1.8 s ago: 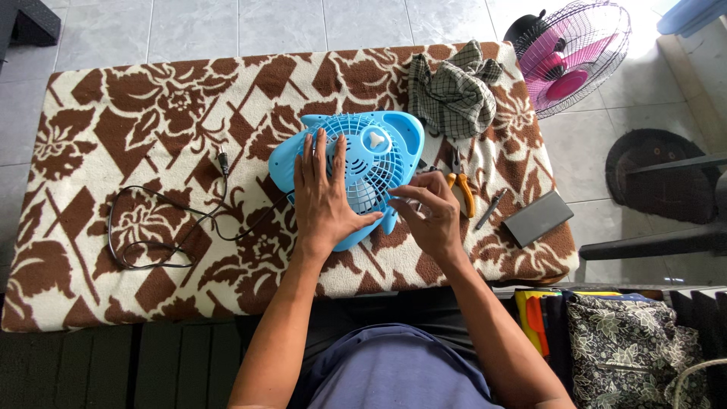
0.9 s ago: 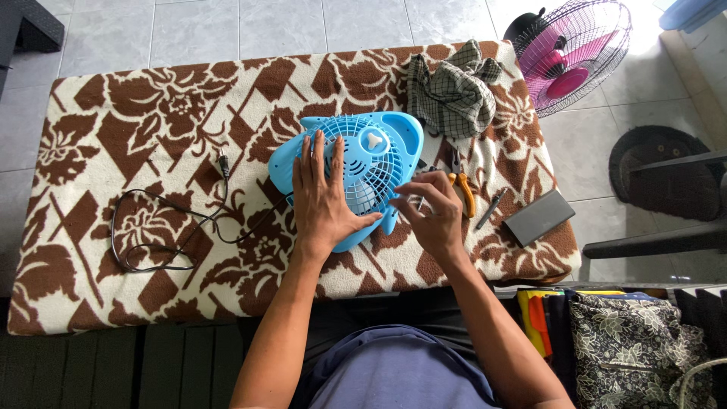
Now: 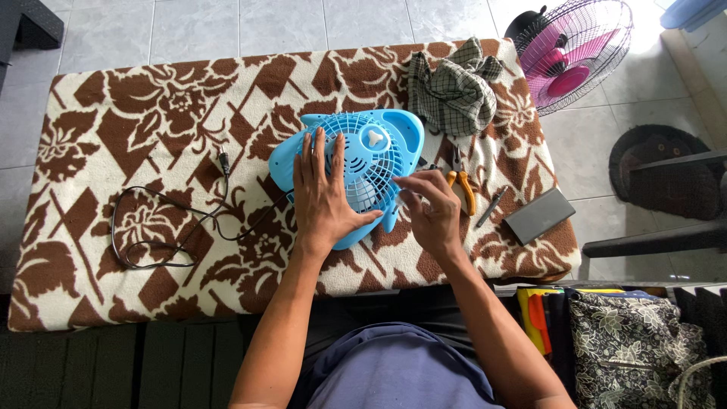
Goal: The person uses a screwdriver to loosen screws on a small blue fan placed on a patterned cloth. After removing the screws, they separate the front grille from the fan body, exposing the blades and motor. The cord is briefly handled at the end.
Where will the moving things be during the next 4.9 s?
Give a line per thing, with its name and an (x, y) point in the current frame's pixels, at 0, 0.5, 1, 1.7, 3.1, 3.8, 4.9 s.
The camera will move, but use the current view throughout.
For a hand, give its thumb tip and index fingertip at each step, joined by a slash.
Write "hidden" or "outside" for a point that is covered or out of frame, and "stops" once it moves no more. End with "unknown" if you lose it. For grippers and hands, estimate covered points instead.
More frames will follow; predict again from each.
small silver screwdriver: (403, 192) (403, 192) (425, 183) (416, 194) (402, 193) (396, 202) (411, 191)
left hand: (382, 219)/(337, 132) (384, 220)/(337, 134) (344, 230)/(344, 127) (383, 215)/(365, 138) (395, 211)/(368, 143) (396, 214)/(366, 146) (387, 212)/(365, 143)
right hand: (401, 188)/(396, 178) (411, 186)/(404, 167) (439, 176)/(437, 165) (412, 196)/(411, 185) (404, 189)/(406, 194) (406, 181)/(394, 184) (410, 186)/(406, 182)

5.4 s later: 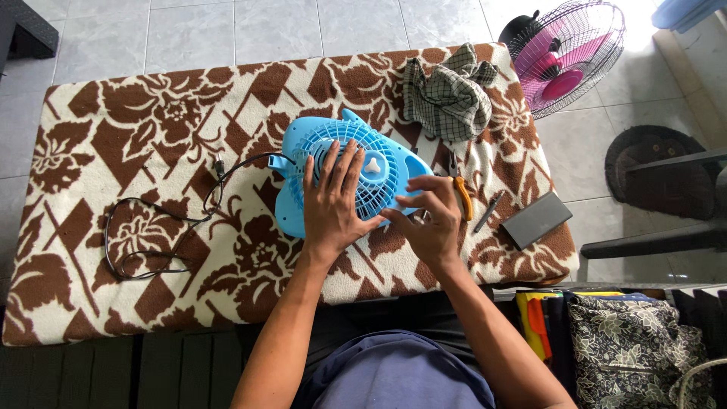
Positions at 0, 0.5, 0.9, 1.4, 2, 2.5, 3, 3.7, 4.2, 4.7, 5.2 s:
right hand: (387, 209)/(401, 202) (391, 197)/(387, 192) (410, 191)/(397, 188) (411, 191)/(398, 187) (396, 202)/(390, 197) (405, 198)/(400, 194) (403, 196)/(400, 190) (408, 190)/(396, 181) (403, 196)/(397, 183) (395, 195)/(400, 186) (401, 193)/(395, 183)

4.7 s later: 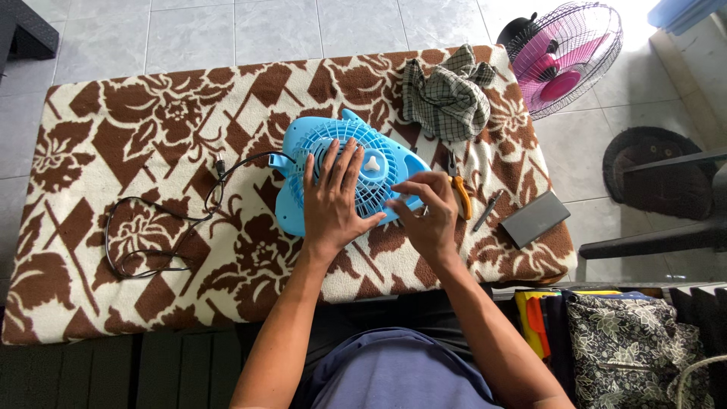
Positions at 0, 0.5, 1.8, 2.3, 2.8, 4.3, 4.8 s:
small silver screwdriver: (402, 199) (400, 200) (417, 198) (418, 199) (413, 193) (405, 202) (408, 197)
right hand: (392, 195)/(397, 186) (398, 193)/(392, 183) (421, 196)/(419, 182) (411, 200)/(419, 191) (412, 192)/(409, 188) (396, 200)/(400, 192) (402, 198)/(401, 192)

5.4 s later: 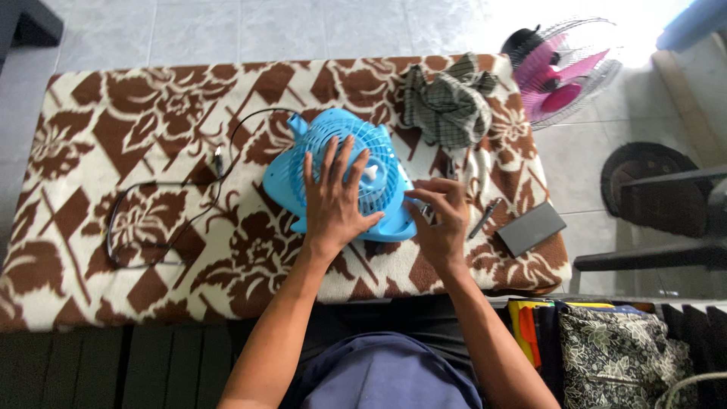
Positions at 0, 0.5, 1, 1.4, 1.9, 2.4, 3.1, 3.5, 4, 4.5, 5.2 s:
right hand: (412, 203)/(413, 194) (413, 204)/(415, 195) (408, 201)/(413, 194) (413, 201)/(409, 195) (409, 202)/(410, 193) (419, 194)/(414, 185) (414, 193)/(417, 184) (418, 194)/(421, 183) (418, 189)/(418, 176) (426, 191)/(420, 179) (419, 201)/(416, 183)

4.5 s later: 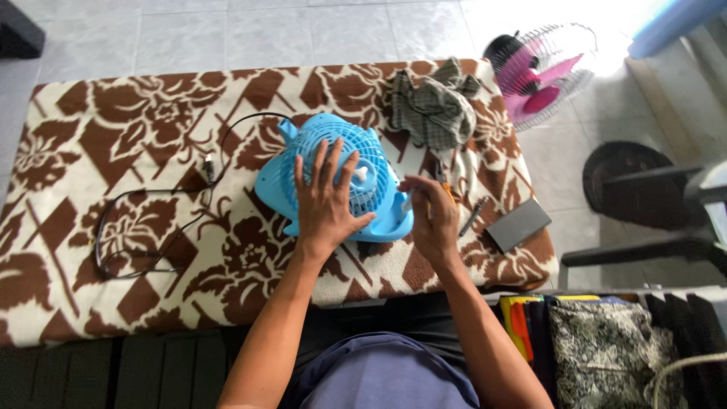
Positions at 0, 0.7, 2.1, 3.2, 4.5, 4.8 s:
small silver screwdriver: (407, 201) (403, 209) (404, 189) (398, 195) (390, 197) (387, 191)
left hand: (374, 218)/(354, 151) (368, 227)/(359, 153) (389, 254)/(358, 188) (397, 230)/(361, 184) stops
right hand: (414, 190)/(408, 179) (408, 200)/(405, 183) (405, 191)/(411, 182) (389, 193)/(398, 189) (398, 184)/(385, 184) (385, 190)/(384, 180)

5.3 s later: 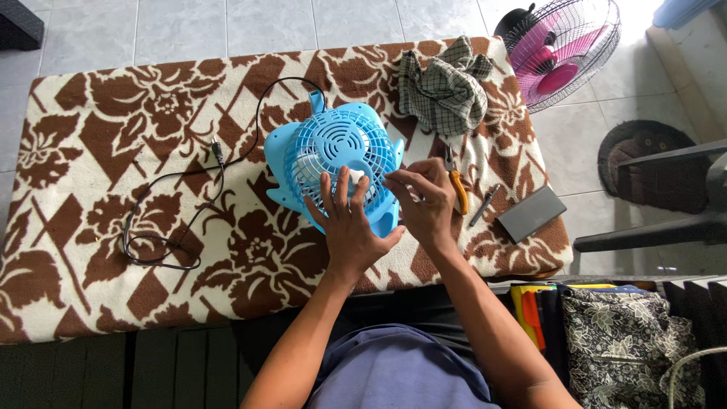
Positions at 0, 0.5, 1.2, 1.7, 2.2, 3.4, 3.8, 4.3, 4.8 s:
right hand: (384, 186)/(387, 175) (390, 183)/(397, 176) (402, 174)/(392, 171) (403, 174)/(394, 168) (403, 175)/(397, 168) (408, 170)/(398, 162) (408, 171)/(398, 164) (404, 177)/(397, 168) (400, 178)/(397, 169)

